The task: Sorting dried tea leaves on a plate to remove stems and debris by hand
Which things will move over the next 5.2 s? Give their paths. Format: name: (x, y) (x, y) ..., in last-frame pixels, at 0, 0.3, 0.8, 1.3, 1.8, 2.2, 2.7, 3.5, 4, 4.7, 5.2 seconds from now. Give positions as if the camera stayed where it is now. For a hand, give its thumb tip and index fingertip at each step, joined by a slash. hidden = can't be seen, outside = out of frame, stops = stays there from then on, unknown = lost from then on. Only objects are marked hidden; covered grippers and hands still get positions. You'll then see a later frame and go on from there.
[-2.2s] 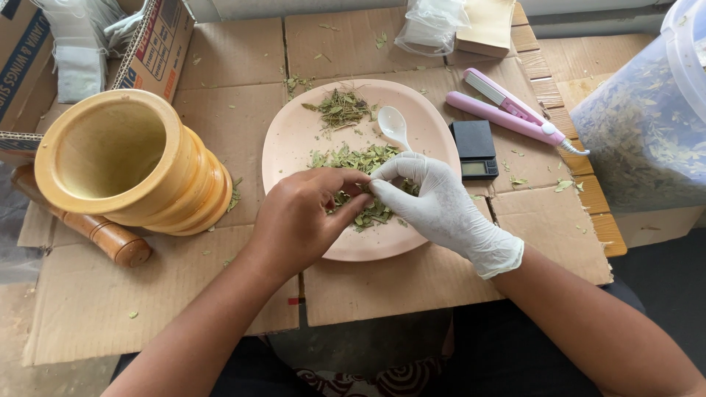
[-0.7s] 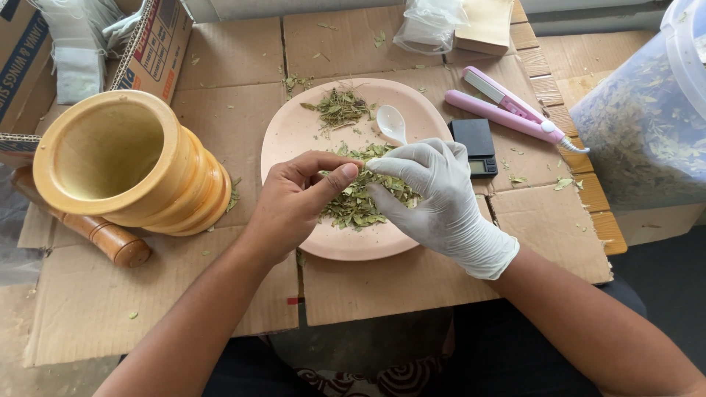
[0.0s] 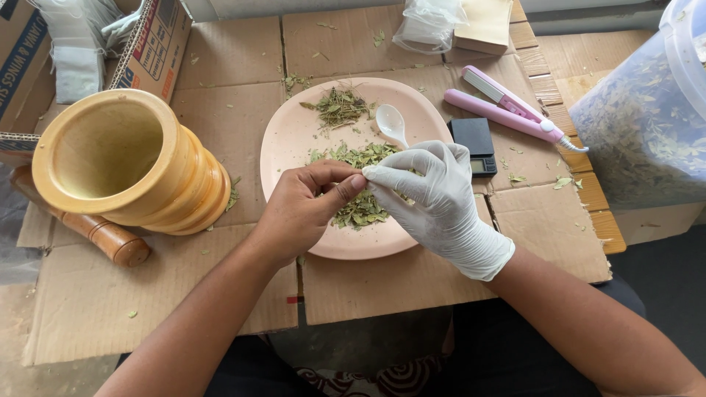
small dried tea sprig: (363, 174) (368, 175) (368, 150) (339, 90) hidden hidden hidden hidden hidden hidden hidden
small dried tea sprig: hidden hidden hidden hidden hidden hidden hidden hidden hidden (364, 154) (356, 167)
left hand: (364, 175)/(370, 172) (363, 184)/(370, 173) (342, 180)/(346, 161) (317, 189)/(328, 174) (330, 173)/(324, 176) (340, 178)/(327, 177) (335, 179)/(330, 172) (327, 165)/(339, 159) (343, 163)/(336, 163) (348, 168)/(348, 168) (347, 169)/(347, 167)
right hand: (372, 177)/(371, 177) (376, 174)/(375, 174) (376, 152)/(373, 152) (348, 94)/(341, 93) (364, 165)/(354, 159) (353, 178)/(348, 169) (359, 171)/(356, 169) (374, 171)/(375, 167) (374, 172)/(375, 167) (368, 156)/(367, 154) (361, 168)/(362, 166)

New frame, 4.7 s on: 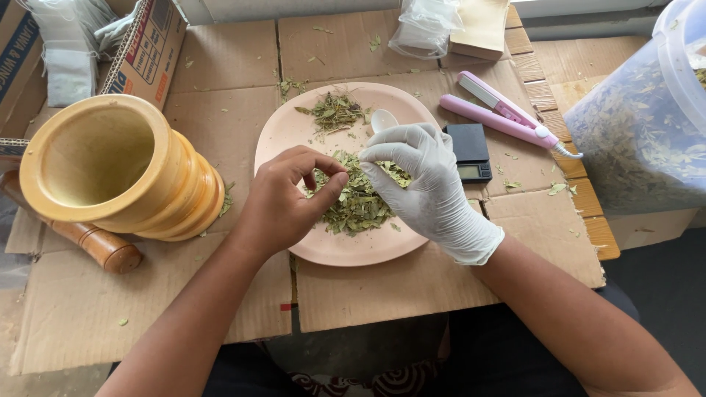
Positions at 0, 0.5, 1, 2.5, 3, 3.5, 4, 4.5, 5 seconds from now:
small dried tea sprig: (359, 161) (350, 174) (350, 176) hidden hidden hidden hidden hidden hidden
left hand: (343, 175)/(342, 175) (341, 176)/(342, 173) (341, 175)/(343, 174) (324, 195)/(324, 174) (329, 201)/(332, 186) (330, 201)/(334, 186) (319, 164)/(332, 152) (325, 152)/(326, 157) (336, 158)/(330, 164)
right hand: (362, 163)/(361, 161) (355, 175)/(356, 174) (356, 176)/(357, 176) (366, 140)/(353, 140) (368, 184)/(359, 170) (358, 185)/(348, 175) (374, 180)/(358, 178) stops

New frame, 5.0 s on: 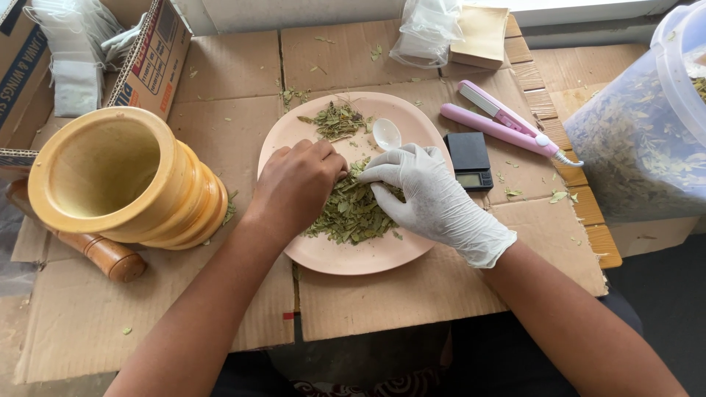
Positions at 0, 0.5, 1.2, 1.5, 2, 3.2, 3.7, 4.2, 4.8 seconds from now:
small dried tea sprig: hidden (354, 165) (354, 186) (357, 183) (359, 182) (350, 188) (358, 179) (336, 133) hidden
left hand: (338, 167)/(331, 173) (341, 174)/(337, 176) (343, 194)/(344, 170) (341, 197)/(340, 178) (339, 188)/(333, 185) (342, 190)/(339, 187) (337, 194)/(333, 178) (336, 202)/(333, 189) (312, 197)/(312, 187)
right hand: (376, 187)/(362, 184) (370, 180)/(357, 162) (360, 186)/(356, 181) (365, 184)/(363, 184) (365, 192)/(364, 184) (355, 194)/(354, 189) (367, 184)/(365, 182) (343, 137)/(340, 141) (366, 151)/(345, 156)

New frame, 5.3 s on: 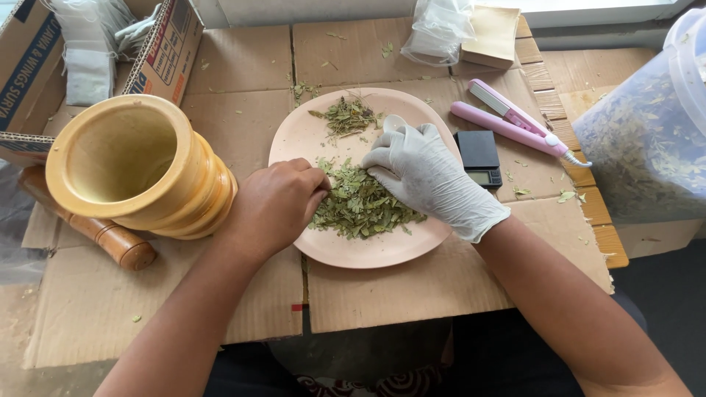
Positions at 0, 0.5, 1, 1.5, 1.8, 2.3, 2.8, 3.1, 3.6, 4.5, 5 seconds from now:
small dried tea sprig: hidden hidden (356, 181) (358, 180) (360, 179) (356, 179) (360, 179) (360, 181) (356, 178) (358, 176) (366, 148)
left hand: (323, 194)/(319, 191) (332, 187)/(327, 181) (354, 186)/(347, 184) (352, 190)/(351, 179) (352, 183)/(350, 179) (348, 180)/(347, 178) (355, 189)/(352, 178) (357, 188)/(351, 186) (347, 184)/(347, 181) (348, 181)/(347, 180) (341, 184)/(337, 180)
right hand: (370, 169)/(366, 168) (375, 170)/(368, 169) (366, 187)/(359, 181) (366, 189)/(359, 180) (364, 186)/(356, 178) (366, 187)/(358, 178) (365, 186)/(359, 178) (367, 188)/(359, 179) (363, 182)/(357, 177) (366, 179)/(360, 174) (369, 154)/(361, 155)

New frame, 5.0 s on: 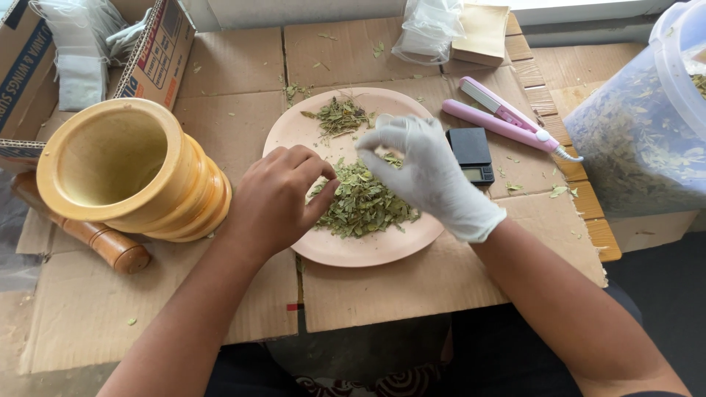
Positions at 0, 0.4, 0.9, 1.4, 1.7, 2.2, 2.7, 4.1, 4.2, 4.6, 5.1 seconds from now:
small dried tea sprig: hidden hidden hidden hidden (358, 179) (354, 181) (353, 179) (357, 174) (357, 175) (351, 121) (347, 114)
left hand: (333, 183)/(329, 179) (315, 181)/(326, 178) (340, 218)/(335, 184) (345, 214)/(338, 189) (350, 206)/(345, 175) (343, 198)/(343, 191) (341, 183)/(347, 178) (349, 179)/(355, 178) (351, 179)/(357, 178) (328, 184)/(339, 171) (323, 193)/(338, 173)
right hand: (360, 152)/(352, 154) (343, 108)/(335, 102) (394, 204)/(369, 179) (367, 198)/(363, 187) (368, 186)/(362, 180) (362, 184)/(358, 177) (359, 185)/(355, 180) (364, 175)/(363, 175) (365, 174)/(362, 176) (360, 126)/(359, 127) (352, 120)/(353, 121)

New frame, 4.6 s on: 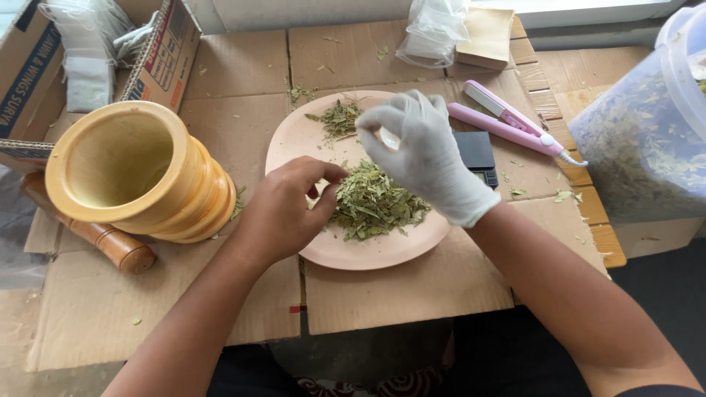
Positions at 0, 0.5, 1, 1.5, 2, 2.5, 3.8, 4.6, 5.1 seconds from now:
left hand: (333, 187)/(343, 175) (328, 197)/(342, 177) (359, 214)/(359, 191) (352, 203)/(357, 188) (345, 201)/(351, 187) (359, 202)/(358, 175) (354, 188)/(364, 188) (359, 193)/(366, 186) (353, 185)/(358, 182)
right hand: (365, 130)/(364, 131) (357, 124)/(359, 125) (387, 208)/(381, 186) (386, 180)/(379, 173) (389, 205)/(383, 176) (388, 183)/(382, 173) (384, 195)/(375, 182) (387, 188)/(376, 177) (391, 183)/(384, 170)

